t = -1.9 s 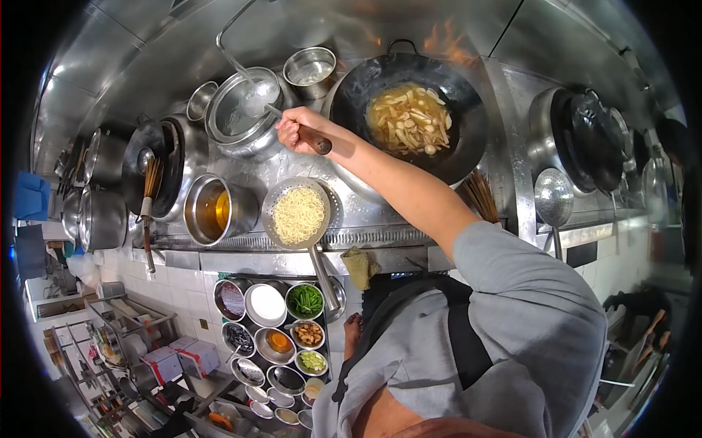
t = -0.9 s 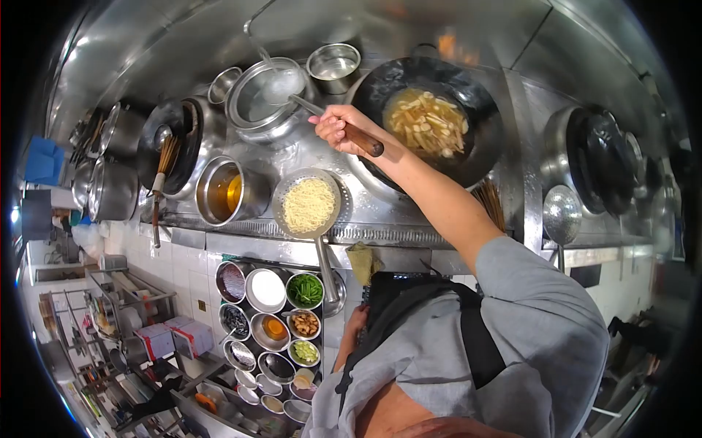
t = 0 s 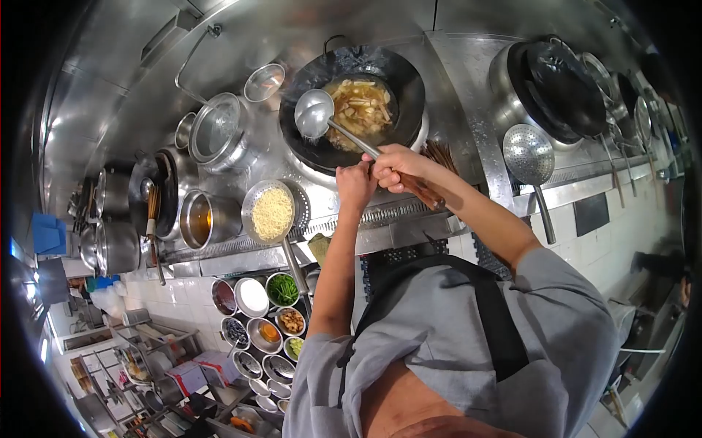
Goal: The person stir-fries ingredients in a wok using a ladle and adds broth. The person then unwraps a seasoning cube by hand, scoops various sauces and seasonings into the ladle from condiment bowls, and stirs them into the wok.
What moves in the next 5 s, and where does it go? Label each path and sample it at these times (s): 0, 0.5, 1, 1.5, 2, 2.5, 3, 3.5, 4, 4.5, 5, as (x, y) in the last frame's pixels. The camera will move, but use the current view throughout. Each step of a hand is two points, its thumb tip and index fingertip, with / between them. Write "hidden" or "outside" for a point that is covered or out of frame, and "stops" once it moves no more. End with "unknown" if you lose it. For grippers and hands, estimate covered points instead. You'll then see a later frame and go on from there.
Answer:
steel ladle with wooden handle: (351, 137) (289, 118) (235, 119) (229, 123) (224, 128) (218, 133) (227, 132) (307, 130) (389, 141) (434, 139) (422, 125)
steel swivel faucet: (185, 64) (185, 64) (185, 64) (185, 64) (185, 64) (185, 64) (179, 75) (173, 74) stops
left hand: (376, 167)/(368, 175) (379, 169)/(373, 161) (330, 238)/(326, 224) (298, 244)/(293, 235) (292, 248)/(290, 240) (259, 238)/(255, 230) (182, 111)/(171, 93) (188, 91)/(176, 83) (375, 168)/(369, 171) (375, 166)/(367, 175) (379, 163)/(372, 170)
right hand: (375, 167)/(365, 161) (314, 149)/(308, 142) (236, 132)/(247, 128) (231, 132)/(242, 128) (227, 136)/(235, 133) (226, 138)/(226, 141) (245, 144)/(237, 147) (330, 164)/(320, 155) (426, 181)/(405, 170) (459, 168)/(443, 161) (441, 155)/(432, 145)

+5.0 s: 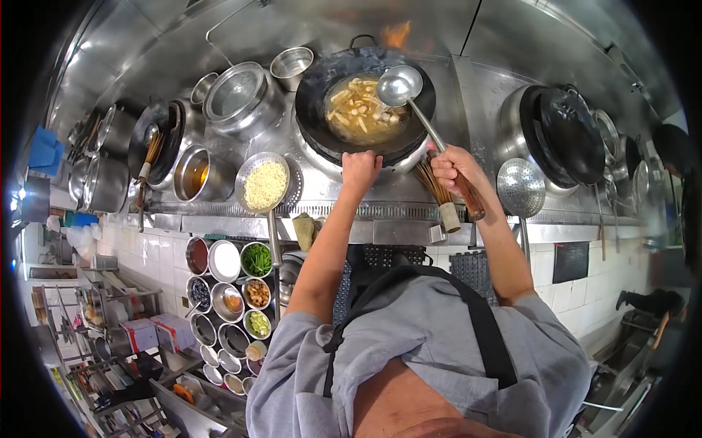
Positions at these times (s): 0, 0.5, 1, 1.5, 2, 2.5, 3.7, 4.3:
steel ladle with wooden handle: (428, 127) (403, 107) (254, 48) (361, 83) hidden hidden hidden hidden
left hand: (380, 158)/(371, 163) (374, 165)/(368, 157) (327, 289)/(323, 292) (320, 310)/(324, 314) (362, 355)/(365, 359) (377, 393)/(380, 392) outside outside
right hand: (439, 157)/(433, 147) (416, 133)/(404, 125) (270, 71)/(268, 65) (364, 110)/(362, 90) (472, 239)/(479, 219) (389, 271)/(392, 262) (272, 433)/(269, 429) outside

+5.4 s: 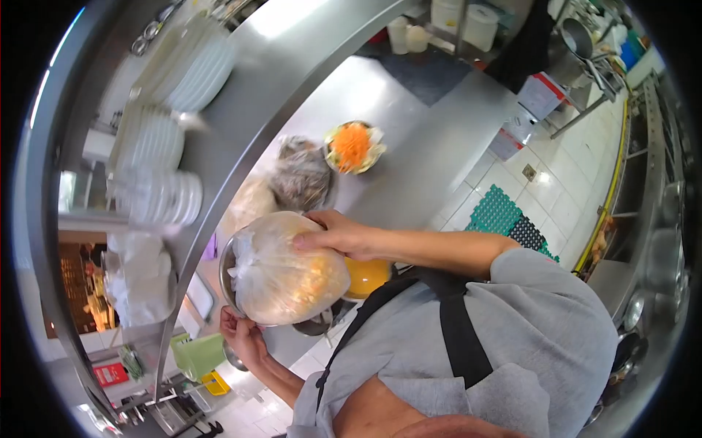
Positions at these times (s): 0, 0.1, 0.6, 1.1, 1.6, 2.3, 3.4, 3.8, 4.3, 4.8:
clear plastic bag of yellow food: (287, 269) (336, 250) (553, 141) (632, 144) (653, 135) (639, 80) (606, 23) stops
small steel pot: (244, 274) (271, 252) (514, 109) (614, 123) (640, 121) (629, 77) (603, 31) stops
left hand: (248, 318)/(239, 315) (271, 307)/(260, 302) (522, 138)/(517, 126) (616, 126)/(615, 122) (642, 120)/(641, 115) (633, 67)/(631, 64) (629, 173)/(627, 174) (621, 193)/(617, 195) (603, 221)/(598, 223) (588, 239)/(588, 237)
right hand: (297, 243)/(291, 234) (353, 220)/(337, 212) (590, 137)/(570, 130) (648, 155)/(640, 152) (666, 144)/(660, 142) (651, 81)/(647, 80) (617, 80)/(618, 83) (617, 124)/(617, 122) (583, 134)/(582, 134) (537, 154)/(535, 153)

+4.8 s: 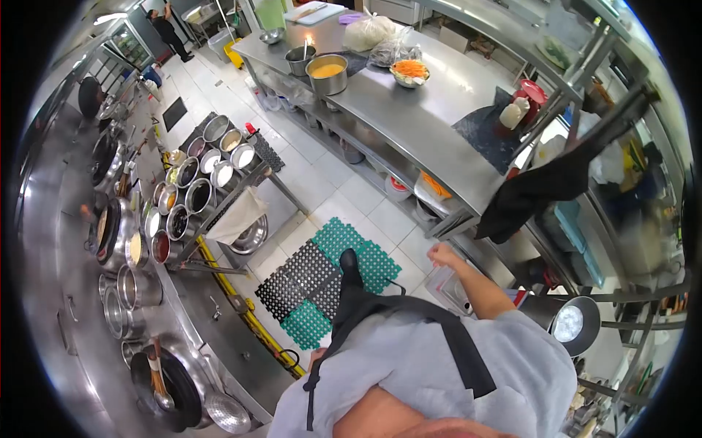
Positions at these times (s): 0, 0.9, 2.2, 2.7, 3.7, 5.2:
left hand: (328, 343)/(330, 347) (296, 181)/(296, 177) (363, 250)/(365, 249) (478, 361)/(480, 359) unknown
right hand: (426, 255)/(428, 257) (422, 93)/(425, 93) (585, 406)/(595, 402) unknown

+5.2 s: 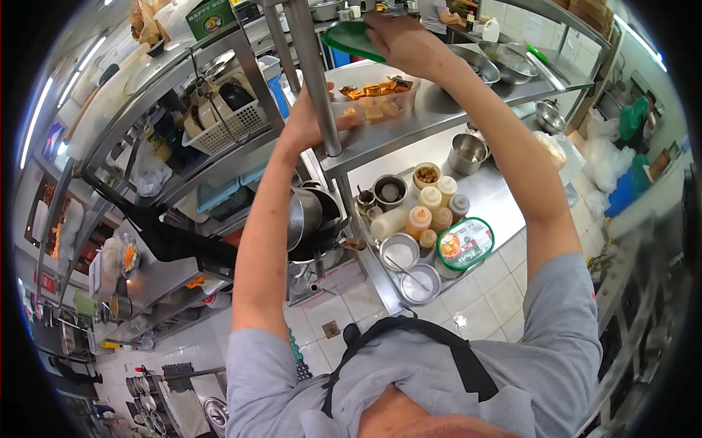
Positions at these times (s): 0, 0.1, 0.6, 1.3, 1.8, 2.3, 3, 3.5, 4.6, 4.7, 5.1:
green-rimmed container lid: (353, 41) (356, 45) (351, 37) (355, 42) (349, 80) (361, 81) (372, 82) (376, 98) hidden hidden hidden
shallow steel bowl: (509, 62) (509, 62) (509, 62) (509, 62) (509, 62) (521, 60) (538, 58) (373, 56) hidden hidden hidden
yellow wrapped seasoning cube: hidden hidden hidden hidden (291, 100) hidden hidden hidden (604, 227) (607, 220) (630, 203)
left hand: (356, 118)/(326, 74) (345, 105)/(322, 65) (369, 90)/(376, 85) (347, 68)/(351, 64) (291, 81)/(300, 84) (307, 77)/(301, 76) (377, 99)/(397, 83) (395, 158)/(407, 153) (604, 226)/(602, 226) (606, 220)/(606, 220) (629, 201)/(628, 204)
right hand: (367, 42)/(369, 32) (370, 40)/(370, 29) (375, 43)/(380, 37) (383, 58)/(383, 48) (336, 106)/(347, 92) (508, 62)/(510, 47) (551, 78)/(555, 73) (407, 74)/(408, 55) (605, 233)/(607, 228) (610, 224)/(612, 220) (630, 203)/(632, 201)

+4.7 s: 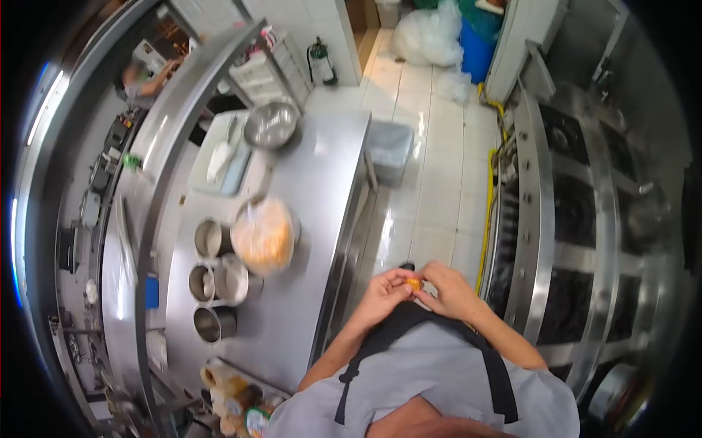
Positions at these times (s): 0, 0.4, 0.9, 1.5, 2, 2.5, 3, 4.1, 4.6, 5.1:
yellow wrapped seasoning cube: (414, 284) (479, 132) (434, 40) (407, 3) outside outside (399, 11) (470, 186) (377, 407) outside
left hand: (411, 286)/(416, 273) (475, 131)/(477, 132) (433, 41)/(431, 44) (403, 3)/(404, 6) outside outside (403, 12)/(399, 13) outside (400, 428)/outside outside
right hand: (419, 294)/(423, 283) (478, 134)/(481, 127) (438, 38)/(435, 36) (408, 1)/(407, 1) outside outside (399, 9)/(397, 9) (464, 182)/(469, 192) (379, 403)/(378, 408) outside

